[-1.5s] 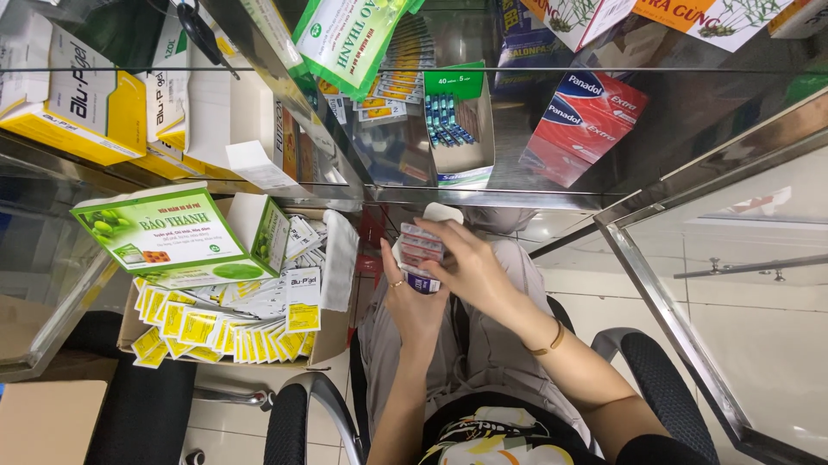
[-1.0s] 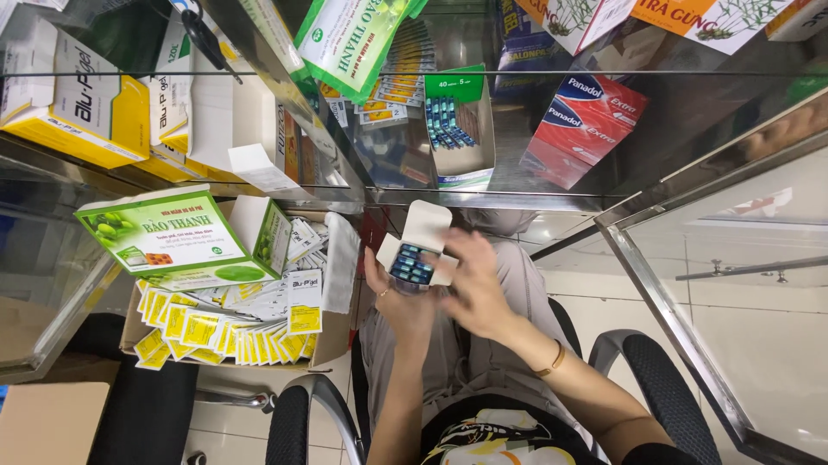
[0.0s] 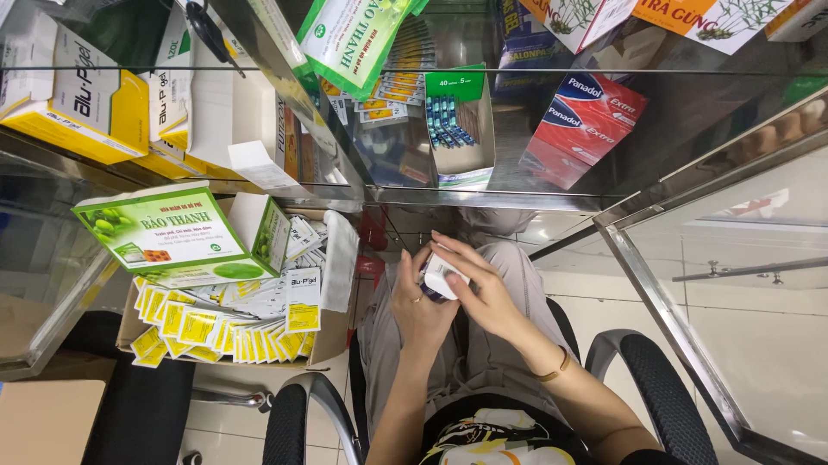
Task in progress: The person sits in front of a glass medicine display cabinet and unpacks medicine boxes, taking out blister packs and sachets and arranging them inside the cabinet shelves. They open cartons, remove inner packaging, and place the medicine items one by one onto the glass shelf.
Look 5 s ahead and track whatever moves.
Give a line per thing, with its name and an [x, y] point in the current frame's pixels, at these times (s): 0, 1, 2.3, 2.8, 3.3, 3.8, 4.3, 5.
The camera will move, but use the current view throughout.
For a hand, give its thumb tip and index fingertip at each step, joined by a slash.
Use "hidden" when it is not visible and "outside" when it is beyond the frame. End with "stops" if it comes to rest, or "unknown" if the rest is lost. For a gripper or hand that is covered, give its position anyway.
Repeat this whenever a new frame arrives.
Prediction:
purple and white Cephalexin box: [440, 278] [442, 278] [649, 122] outside outside outside outside outside
left hand: [460, 275]/[403, 252] [464, 274]/[406, 248] [425, 270]/[397, 247] [419, 267]/[406, 251] [430, 266]/[420, 254] [401, 268]/[394, 258] [409, 268]/[404, 260] [419, 266]/[414, 257]
right hand: [445, 281]/[431, 250] [446, 276]/[434, 246] [633, 206]/[733, 174] outside outside outside [481, 178]/[474, 157] [503, 140]/[508, 128]

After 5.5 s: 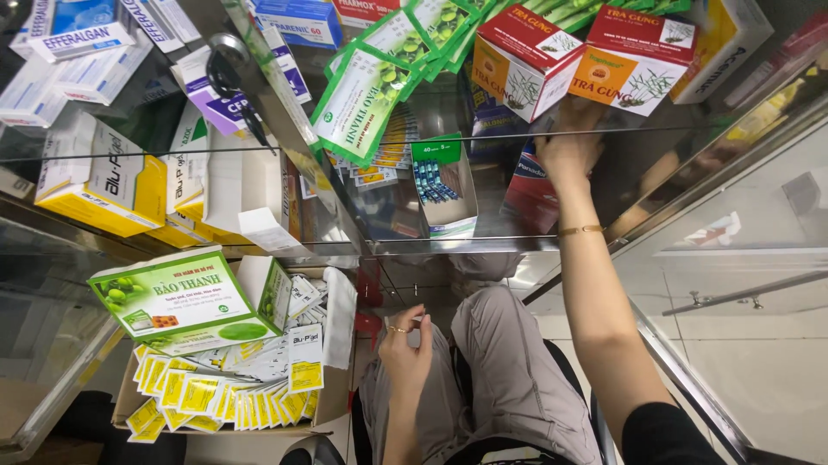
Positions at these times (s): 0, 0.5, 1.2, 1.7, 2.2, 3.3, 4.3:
purple and white Cephalexin box: hidden hidden hidden [494, 136] [461, 285] [425, 305] [410, 300]
left hand: [425, 317]/[420, 308] [430, 310]/[418, 294] [446, 289]/[421, 267] [443, 290]/[416, 265] [463, 315]/[446, 296] [445, 316]/[400, 284] [432, 309]/[386, 276]
right hand: [540, 126]/[569, 87] [568, 108]/[580, 91] [516, 108]/[532, 75] [486, 164]/[512, 116] [498, 264]/[479, 266] [471, 231]/[463, 216] [459, 237]/[457, 212]

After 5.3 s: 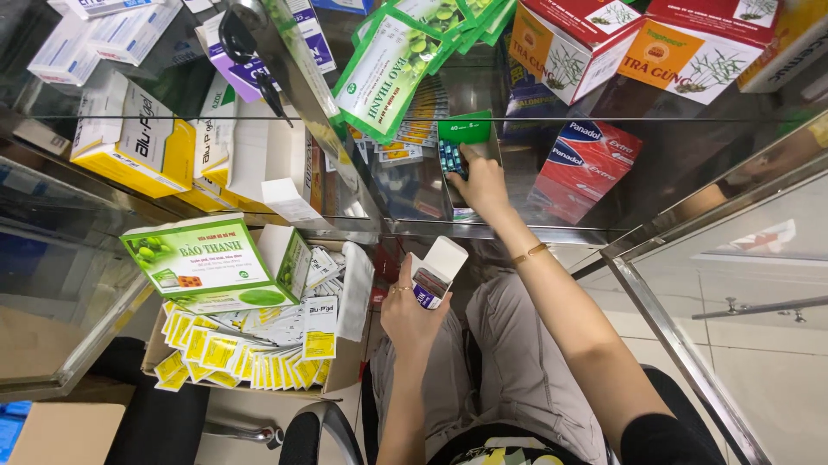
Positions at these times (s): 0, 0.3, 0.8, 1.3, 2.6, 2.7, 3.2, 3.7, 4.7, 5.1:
purple and white Cephalexin box: [431, 279] [431, 278] [429, 283] [431, 281] [427, 283] [427, 284] [429, 280] [426, 281] [428, 284] [452, 286]
capsule blister pack: [454, 159] [477, 153] [441, 259] [431, 278] hidden hidden hidden hidden hidden hidden
capsule blister pack: hidden hidden [451, 164] [452, 165] [443, 254] [437, 262] [428, 278] [426, 278] hidden hidden
capsule blister pack: hidden hidden hidden hidden [440, 163] [440, 163] [445, 164] [449, 165] [428, 283] [453, 282]
open green and white Salonpas box: [470, 163] [470, 163] [470, 163] [470, 163] [470, 163] [470, 163] [466, 161] [448, 171] [448, 182] [448, 182]
left hand: [447, 294]/[406, 254] [446, 294]/[405, 254] [450, 289]/[407, 254] [448, 294]/[407, 256] [450, 290]/[407, 253] [450, 289]/[406, 253] [446, 291]/[403, 257] [445, 293]/[401, 259] [450, 289]/[405, 261] [478, 303]/[402, 261]
right hand: [449, 175]/[462, 143] [478, 162]/[482, 141] [451, 255]/[446, 229] [455, 183]/[469, 161] [464, 238]/[455, 226] [457, 249]/[449, 234] [429, 166]/[456, 134] [438, 174]/[447, 154] [484, 259]/[478, 249] [454, 317]/[463, 281]

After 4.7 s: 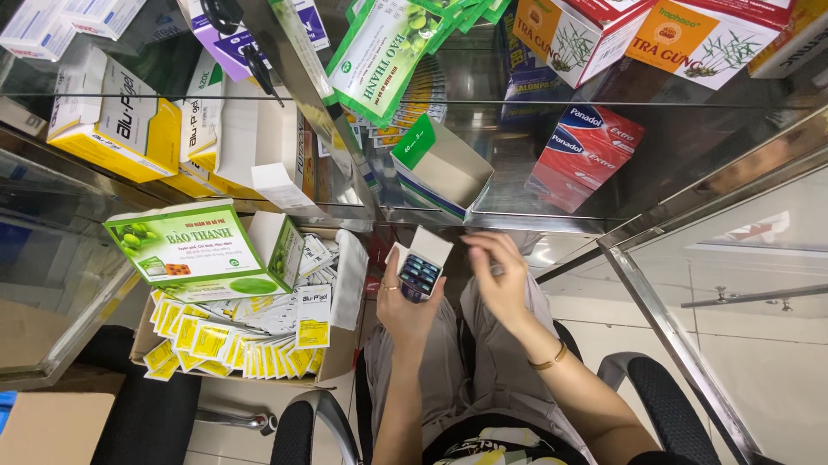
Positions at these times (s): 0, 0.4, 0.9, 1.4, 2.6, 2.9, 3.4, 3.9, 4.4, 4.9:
purple and white Cephalexin box: [418, 274] [443, 275] [457, 285] [457, 306] [448, 302] [450, 273] [119, 100] outside stops
capsule blister pack: [418, 273] [444, 271] hidden hidden hidden hidden hidden hidden hidden hidden
open green and white Salonpas box: [441, 168] [441, 168] [441, 168] [441, 168] [441, 168] [441, 168] [441, 168] [441, 168] [441, 168] [458, 161]
left hand: [440, 279]/[394, 250] [468, 292]/[392, 250] [459, 290]/[441, 255] [462, 296]/[443, 272] [448, 294]/[430, 265] [438, 302]/[419, 268] [160, 157]/[95, 139] [192, 48]/outside [285, 259]/[249, 253] [317, 312]/[296, 303]
right hand: [474, 248]/[468, 238] [444, 306]/[453, 270] [457, 304]/[499, 248] [487, 272]/[486, 259] [457, 296]/[453, 264] [475, 263]/[475, 239] [488, 262]/[478, 244] [483, 255]/[483, 237] [469, 218]/[465, 190] [469, 210]/[483, 201]

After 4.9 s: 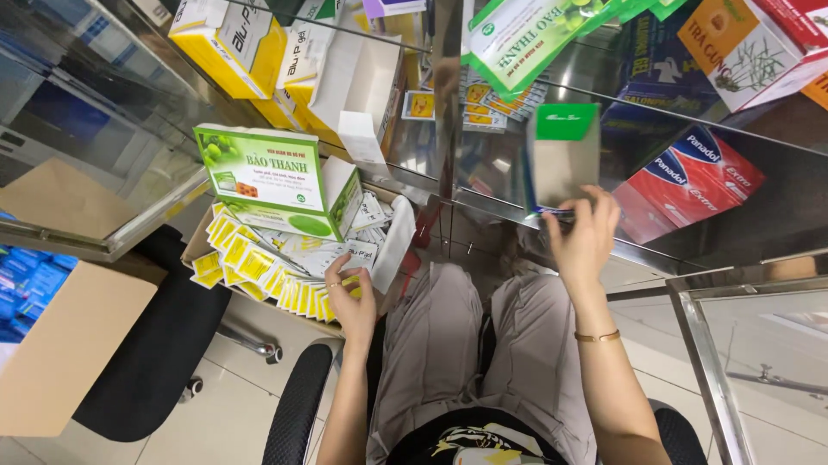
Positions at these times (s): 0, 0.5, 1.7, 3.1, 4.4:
open green and white Salonpas box: [563, 161] [586, 163] [626, 136] [664, 125] [664, 125]
red Panadol Extra box: [686, 181] [686, 181] [686, 181] [750, 156] [693, 177]
open white and orange Futizon box: [356, 88] [356, 88] [355, 88] [340, 179] [423, 298]
left hand: [364, 271]/[347, 256] [371, 278]/[362, 268] [384, 165]/[345, 135] [371, 258]/[312, 234] [394, 346]/[363, 295]
right hand: [545, 215]/[566, 209] [563, 217]/[583, 214] [589, 194]/[628, 172] [713, 158]/[791, 108] [697, 155]/[781, 126]

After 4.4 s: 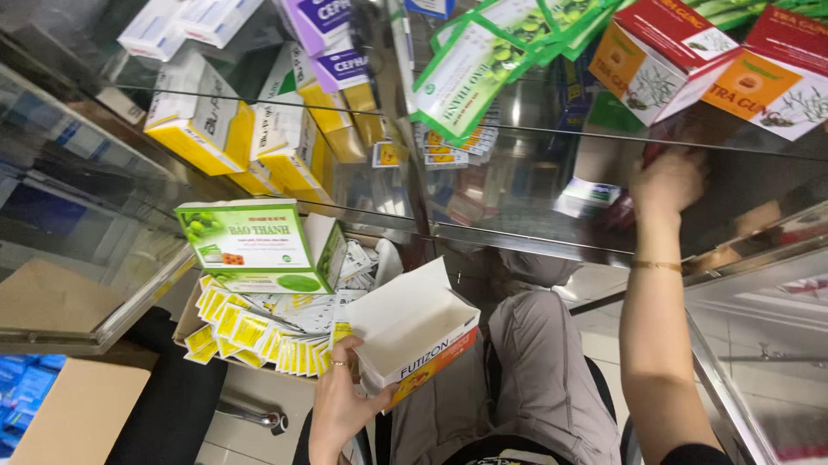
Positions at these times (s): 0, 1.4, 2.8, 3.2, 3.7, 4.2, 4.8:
red Panadol Extra box: [640, 181] hidden [259, 32] stops
open white and orange Futizon box: [414, 333] [388, 348] [394, 304] [393, 306] [393, 305] [396, 307] [407, 308]
pile of orange and white sachets: [459, 142] hidden hidden hidden [476, 171] [516, 173] [544, 179]
left hand: [393, 386]/[356, 341] [370, 409]/[325, 367] [381, 367]/[336, 347] [386, 366]/[341, 355] [386, 365]/[341, 348] [389, 368]/[343, 351] [399, 370]/[356, 353]

